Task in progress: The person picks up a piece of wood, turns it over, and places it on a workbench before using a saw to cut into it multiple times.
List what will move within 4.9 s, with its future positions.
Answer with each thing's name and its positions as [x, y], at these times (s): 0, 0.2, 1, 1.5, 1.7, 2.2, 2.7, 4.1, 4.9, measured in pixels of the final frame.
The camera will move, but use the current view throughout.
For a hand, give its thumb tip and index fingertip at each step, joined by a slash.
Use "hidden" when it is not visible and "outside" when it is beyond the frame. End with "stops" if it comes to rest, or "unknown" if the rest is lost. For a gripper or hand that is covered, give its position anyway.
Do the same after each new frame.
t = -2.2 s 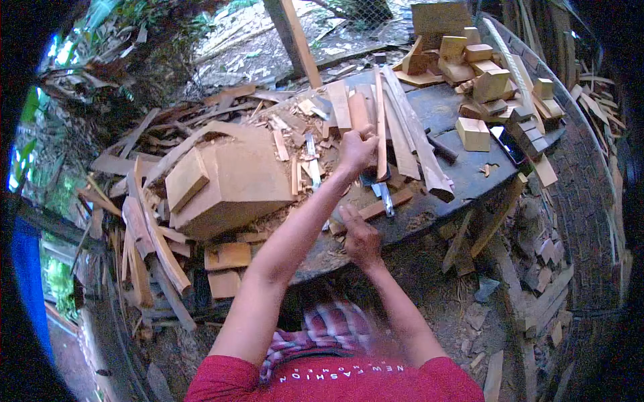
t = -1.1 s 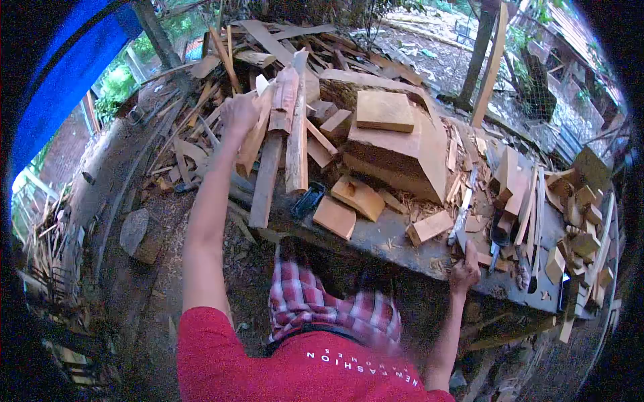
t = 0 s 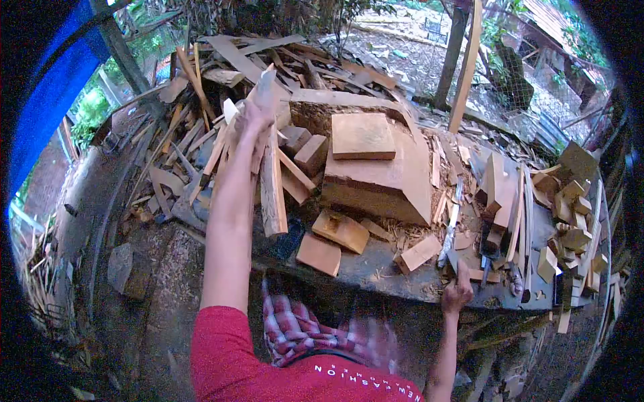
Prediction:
rough reddish wood block: [262, 100] [263, 101] [379, 233] [397, 258] [395, 257] [378, 260] [328, 236] [355, 236] [356, 236]
dark flat rectangular sheet: [453, 260] [453, 259] [456, 261] [464, 255] [457, 250] [445, 242] [400, 247] [399, 238] [398, 241]
left hand: [274, 114]/[247, 102] [272, 104]/[253, 85] [350, 213]/[355, 204] [377, 246]/[371, 239] [376, 251]/[371, 242] [350, 259]/[341, 244] [303, 204]/[300, 195] [328, 213]/[317, 205] [336, 222]/[313, 207]
right hand: [458, 277]/[461, 261] [457, 278]/[461, 261] [460, 280]/[464, 262] [455, 267]/[456, 258] [450, 257]/[449, 251] [437, 250]/[438, 241] [392, 264]/[395, 249] [406, 248]/[406, 242] [402, 251]/[403, 245]

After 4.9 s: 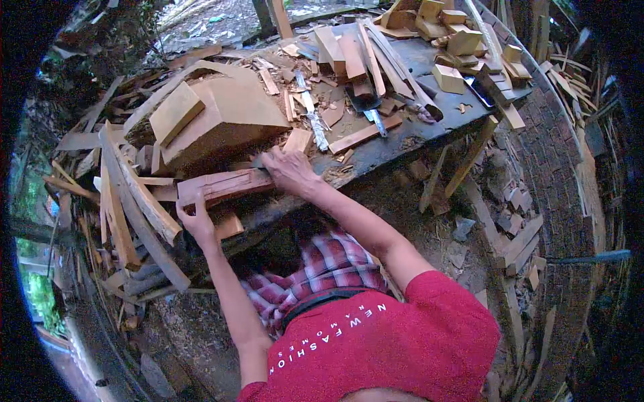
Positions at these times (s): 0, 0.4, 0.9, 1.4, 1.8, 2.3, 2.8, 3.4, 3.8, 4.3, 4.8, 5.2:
rough reddish wood block: [227, 187] [224, 188] [224, 188] [205, 202] [217, 219] [202, 239] [219, 225] [277, 175] [294, 151] [307, 134] [312, 134] [313, 135]
dark flat rectangular sheet: [259, 162] [255, 164] [254, 166] [253, 167] [245, 179] [234, 185] [246, 183] stops
small tan wood block: [298, 142] [298, 142] [298, 142] [298, 142] [298, 142] [298, 142] [287, 158] [312, 139] hidden hidden hidden hidden
bundle of thin wood strips: [389, 64] [389, 64] [389, 64] [389, 64] [389, 64] [389, 64] [389, 64] [389, 64] [389, 64] [389, 64] [389, 64] [377, 45]
left hand: [200, 191]/[183, 196] [201, 196]/[184, 196] [196, 192]/[192, 192] [177, 202]/[175, 194] [171, 208]/[188, 190] [174, 218]/[197, 207] [187, 199]/[214, 191] [280, 139]/[285, 139] [319, 131]/[323, 124] [309, 152]/[310, 111] stops
right hand: [271, 166]/[270, 161] [274, 166]/[266, 159] [273, 165]/[266, 159] [273, 166]/[267, 160] [267, 177]/[256, 170] [256, 191]/[246, 182] [297, 155]/[279, 145] [325, 155]/[311, 116] [335, 137]/[317, 107] [335, 139]/[325, 106] [393, 102]/[405, 71] [383, 81]/[390, 58]

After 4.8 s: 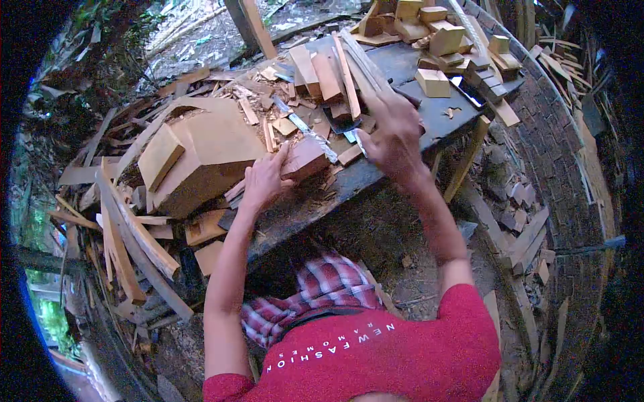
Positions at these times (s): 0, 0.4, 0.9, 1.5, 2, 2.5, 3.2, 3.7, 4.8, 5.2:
bundle of thin wood strips: [362, 74] [350, 59] [368, 51] [377, 56] [372, 61] [364, 64] [362, 65] [406, 102] stops
long pale wood block: [305, 70] [305, 70] [305, 70] [305, 70] [305, 70] [305, 70] [305, 70] [305, 70] [329, 53] [337, 58]
short orange wood block: [326, 77] [326, 77] [326, 77] [326, 77] [326, 77] [326, 77] [326, 77] [316, 85] [311, 85] [311, 85]
right hand: [362, 128]/[370, 94] [361, 98]/[367, 70] [400, 81]/[387, 54] [419, 89]/[406, 72] [414, 95]/[407, 77] [412, 101]/[405, 82] [413, 103]/[403, 73] [301, 95]/[307, 61] [356, 66]/[358, 49] [371, 79]/[373, 63]

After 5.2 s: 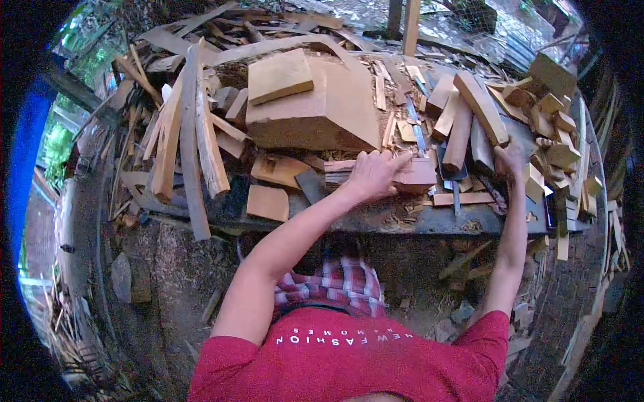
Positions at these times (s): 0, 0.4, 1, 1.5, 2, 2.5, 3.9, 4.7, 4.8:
narrow hand saw: [420, 138] [420, 138] [420, 138] [420, 138] [420, 138] [431, 164] [420, 207] [410, 203] [410, 196]
long pale wood block: [481, 108] [479, 104] [499, 138] stops
left hand: [393, 193]/[409, 154] [391, 191]/[408, 154] [390, 191]/[409, 155] [389, 191]/[412, 152] [386, 191]/[409, 155] [388, 191]/[409, 154] [395, 177]/[391, 161] stops
right hand: [496, 147]/[504, 133] [490, 130]/[497, 117] [457, 172]/[473, 169] [457, 158]/[458, 142] [455, 164]/[458, 158] [441, 178]/[440, 183] [422, 249]/[430, 221] [418, 250]/[424, 220] [418, 242]/[425, 212]

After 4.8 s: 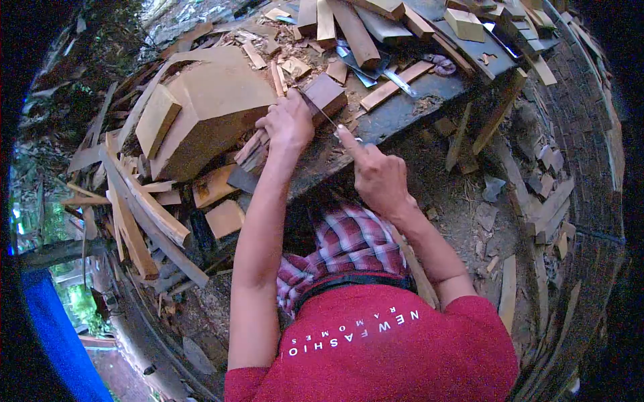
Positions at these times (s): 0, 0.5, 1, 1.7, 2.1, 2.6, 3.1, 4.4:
narrow hand saw: [330, 122] [336, 131] [336, 132] [322, 116] [329, 124] [331, 127] [329, 124] [307, 106]
left hand: [298, 116]/[290, 103] [298, 115]/[291, 104] [297, 115]/[291, 104] [297, 116]/[293, 106] [295, 114]/[292, 105] [297, 110]/[293, 105] [297, 113]/[292, 104] [290, 134]/[278, 115]
right hand: [363, 161]/[343, 127] [370, 172]/[351, 139] [372, 176]/[352, 142] [362, 158]/[343, 124] [368, 169]/[351, 135] [369, 170]/[353, 137] [370, 168]/[354, 135] [359, 149]/[336, 115]

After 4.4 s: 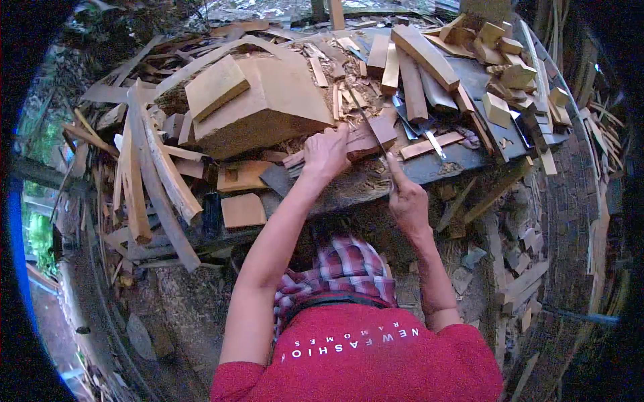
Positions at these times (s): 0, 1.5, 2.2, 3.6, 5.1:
narrow hand saw: [377, 139] [385, 148] [375, 136] [388, 159] [380, 143]
right hand: [398, 188]/[392, 155] [406, 195]/[401, 165] [397, 178]/[391, 147] [407, 203]/[406, 174] [402, 188]/[397, 155]

